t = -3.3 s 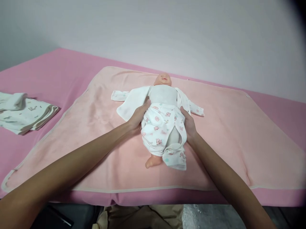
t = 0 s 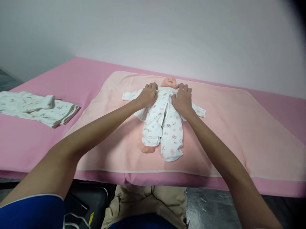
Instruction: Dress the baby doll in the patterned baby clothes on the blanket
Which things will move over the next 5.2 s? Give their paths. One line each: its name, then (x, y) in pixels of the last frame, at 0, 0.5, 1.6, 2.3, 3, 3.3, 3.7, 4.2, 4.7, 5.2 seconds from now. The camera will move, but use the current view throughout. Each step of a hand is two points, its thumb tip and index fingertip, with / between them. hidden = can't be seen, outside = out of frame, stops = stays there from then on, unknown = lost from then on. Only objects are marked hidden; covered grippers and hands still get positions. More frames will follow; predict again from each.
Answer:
white patterned baby pants: (164, 122) (162, 123) (163, 141) (168, 135) (163, 135) stops
left hand: (158, 92)/(158, 92) (145, 143)/(143, 140) (137, 161)/(141, 153) (166, 156)/(164, 155) (143, 124)/(146, 119) (148, 120)/(146, 120) (137, 105)/(130, 102) (162, 109)/(164, 104) (150, 114)/(146, 112) (159, 105)/(156, 103)
right hand: (175, 94)/(174, 91) (157, 147)/(156, 145) (161, 163)/(163, 161) (171, 164)/(179, 154) (188, 143)/(185, 137) (178, 122)/(178, 122) (191, 113)/(193, 114) (174, 110)/(178, 110) (182, 117)/(189, 122) (171, 106)/(177, 109)

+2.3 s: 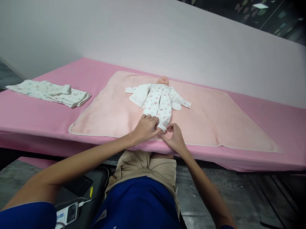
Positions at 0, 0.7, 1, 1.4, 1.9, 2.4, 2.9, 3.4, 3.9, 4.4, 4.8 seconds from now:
left hand: (158, 128)/(156, 128) (141, 108)/(143, 105) (145, 107)/(143, 108) (136, 96)/(131, 94) (156, 97)/(158, 94) (147, 102)/(144, 100) (153, 94)/(152, 93) (160, 94)/(157, 95) (160, 95)/(159, 97) (161, 94)/(159, 95) (163, 96)/(159, 97)
right hand: (162, 134)/(167, 128) (174, 121)/(172, 117) (169, 110)/(168, 110) (178, 103)/(180, 105) (164, 98)/(167, 98) (171, 104)/(176, 108) (162, 95)/(167, 98) (163, 93)/(165, 95) (162, 95)/(163, 94) (162, 93)/(163, 94) (160, 96)/(163, 96)

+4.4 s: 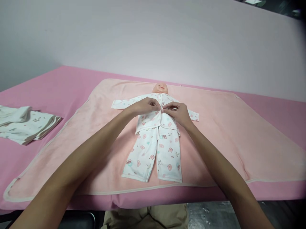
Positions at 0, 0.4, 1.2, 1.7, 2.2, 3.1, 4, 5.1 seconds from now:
left hand: (160, 109)/(159, 111) (163, 113)/(158, 113) (160, 110)/(158, 107) (159, 102)/(156, 105) (160, 101)/(156, 103) (164, 101)/(153, 102) (160, 92)/(160, 93) (160, 91)/(161, 94)
right hand: (162, 109)/(163, 109) (160, 113)/(164, 111) (166, 110)/(164, 107) (161, 100)/(163, 99) (160, 101)/(164, 99) (162, 101)/(164, 99) (161, 92)/(163, 93) (160, 93)/(163, 94)

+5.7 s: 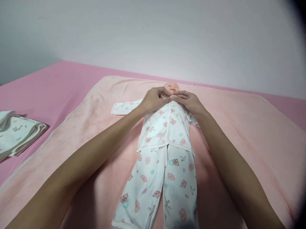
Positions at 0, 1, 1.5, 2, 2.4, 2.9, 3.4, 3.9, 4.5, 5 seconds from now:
white patterned baby pants: (161, 178) (161, 178) (161, 178) (161, 178) (161, 178) (161, 178) (161, 178) (161, 178) (164, 198) (164, 193)
white patterned baby shirt: (167, 125) (167, 124) (167, 124) (166, 122) (167, 122) (167, 121) (170, 134) (169, 147) stops
left hand: (175, 98)/(171, 98) (169, 99)/(168, 95) (170, 97)/(167, 96) (127, 99)/(121, 100) (121, 104)/(115, 107) (115, 101)/(111, 100) (144, 157)/(140, 149) (147, 176)/(142, 167) outside outside
right hand: (171, 98)/(174, 95) (172, 98)/(173, 97) (170, 100)/(171, 101) (205, 113)/(205, 114) (209, 120)/(216, 130) (213, 122)/(219, 120) (190, 160)/(192, 152) (192, 185)/(193, 180) outside/(191, 207) outside/(203, 224)

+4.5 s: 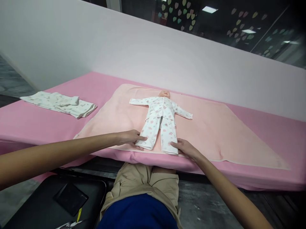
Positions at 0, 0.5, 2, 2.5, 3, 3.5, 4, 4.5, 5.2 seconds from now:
left hand: (151, 142)/(148, 143) (150, 148)/(140, 157) (163, 106)/(163, 108) (163, 106)/(163, 108) (164, 103)/(160, 104) (163, 102)/(159, 102) (165, 100)/(161, 100) stops
right hand: (170, 143)/(171, 142) (175, 154)/(176, 149) (164, 106)/(165, 109) (163, 106)/(165, 109) (165, 100)/(167, 103) (165, 100)/(166, 103) (167, 97)/(166, 101) (164, 98)/(166, 100) (164, 98)/(166, 99)

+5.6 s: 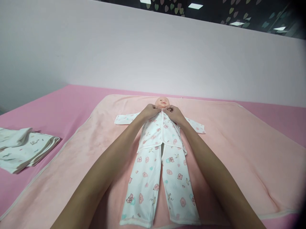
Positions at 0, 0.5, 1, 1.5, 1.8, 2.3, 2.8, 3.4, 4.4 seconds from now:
white patterned baby pants: (160, 174) (160, 174) (160, 174) (160, 174) (160, 174) (160, 174) (160, 174) (160, 174) (163, 185)
left hand: (163, 111)/(157, 113) (163, 110)/(159, 113) (163, 109)/(161, 112) (162, 145)/(161, 141) (160, 133)/(155, 134) (128, 122)/(125, 126) (145, 114)/(142, 111) (148, 108)/(148, 106) (160, 148)/(150, 139)
right hand: (163, 111)/(165, 111) (163, 110)/(165, 111) (165, 108)/(165, 110) (170, 144)/(170, 136) (169, 138)/(173, 134) (198, 128)/(199, 133) (182, 123)/(184, 118) (182, 114)/(181, 112) (170, 145)/(178, 141)

